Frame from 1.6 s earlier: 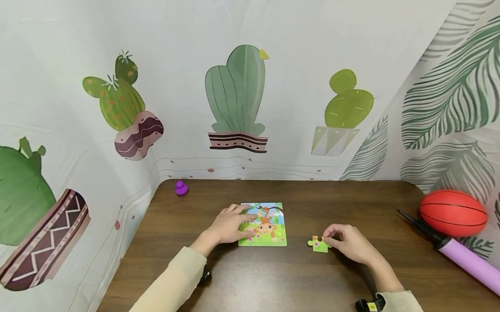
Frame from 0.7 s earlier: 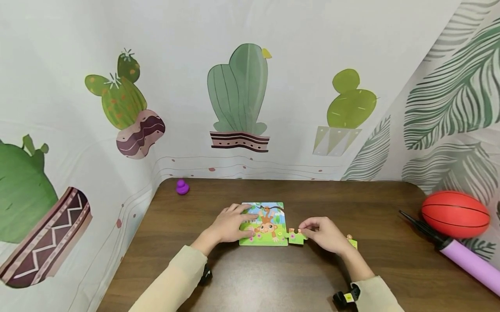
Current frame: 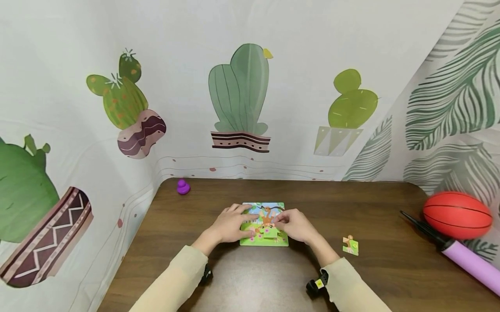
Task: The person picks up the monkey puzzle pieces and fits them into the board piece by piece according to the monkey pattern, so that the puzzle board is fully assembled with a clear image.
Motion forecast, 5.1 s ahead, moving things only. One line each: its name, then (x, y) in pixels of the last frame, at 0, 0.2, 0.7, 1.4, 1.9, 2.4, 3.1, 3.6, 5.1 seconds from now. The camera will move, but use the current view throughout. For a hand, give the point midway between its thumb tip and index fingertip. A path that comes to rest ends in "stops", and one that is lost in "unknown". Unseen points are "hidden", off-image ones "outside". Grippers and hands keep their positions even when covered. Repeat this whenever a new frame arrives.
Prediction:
left hand: (259, 225) (259, 225) (259, 226) (259, 226) (259, 225) (260, 226) (260, 225) (263, 224) (271, 220)
right hand: (276, 225) (272, 225) (269, 224) (267, 225) (267, 228) (272, 234) (273, 238) (277, 237) (352, 247)

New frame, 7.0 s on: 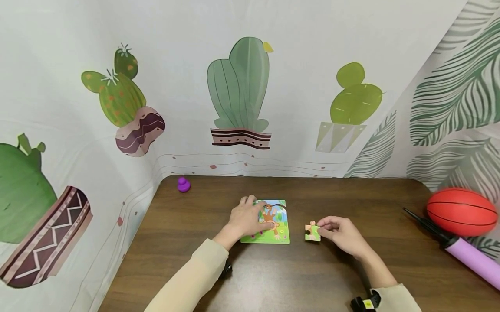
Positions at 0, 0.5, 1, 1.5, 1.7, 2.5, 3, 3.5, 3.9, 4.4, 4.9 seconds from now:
green and orange corner puzzle piece: (312, 232) (285, 232) (279, 232) stops
left hand: (272, 214) (272, 214) (271, 214) (272, 214) (271, 214) (271, 213) (271, 214) (275, 225) (275, 247) (274, 254) (272, 255)
right hand: (318, 230) (291, 229) (284, 228) (281, 230) (283, 235) stops

